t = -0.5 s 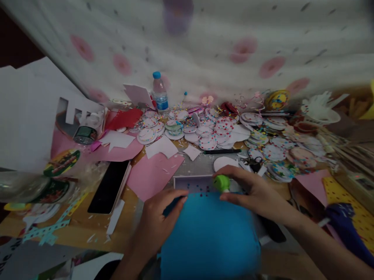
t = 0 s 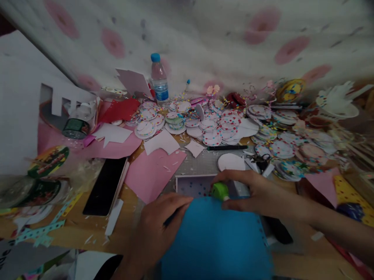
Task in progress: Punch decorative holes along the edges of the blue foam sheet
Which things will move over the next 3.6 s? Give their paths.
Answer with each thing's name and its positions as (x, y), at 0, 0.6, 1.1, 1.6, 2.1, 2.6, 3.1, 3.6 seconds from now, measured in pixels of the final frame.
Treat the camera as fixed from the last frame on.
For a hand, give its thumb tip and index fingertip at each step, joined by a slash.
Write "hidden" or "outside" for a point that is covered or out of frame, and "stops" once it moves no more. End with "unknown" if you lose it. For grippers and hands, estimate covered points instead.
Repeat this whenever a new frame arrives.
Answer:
blue foam sheet: (216, 240) (216, 249) (207, 245) (192, 252) (190, 256) (196, 251) (206, 244) (207, 231)
small green hole punch: (220, 191) (218, 195) (211, 191) (197, 193) (194, 194) (200, 191) (209, 190) (227, 169)
left hand: (184, 205)/(193, 202) (184, 211)/(195, 206) (174, 202)/(181, 202) (164, 204)/(171, 203) (163, 205)/(170, 204) (168, 202)/(175, 201) (176, 199)/(182, 198) (177, 182)/(181, 180)
right hand: (221, 205)/(213, 187) (219, 209)/(210, 190) (208, 194)/(205, 192) (191, 191)/(192, 195) (188, 192)/(191, 196) (193, 191)/(197, 196) (204, 185)/(203, 190) (225, 177)/(218, 166)

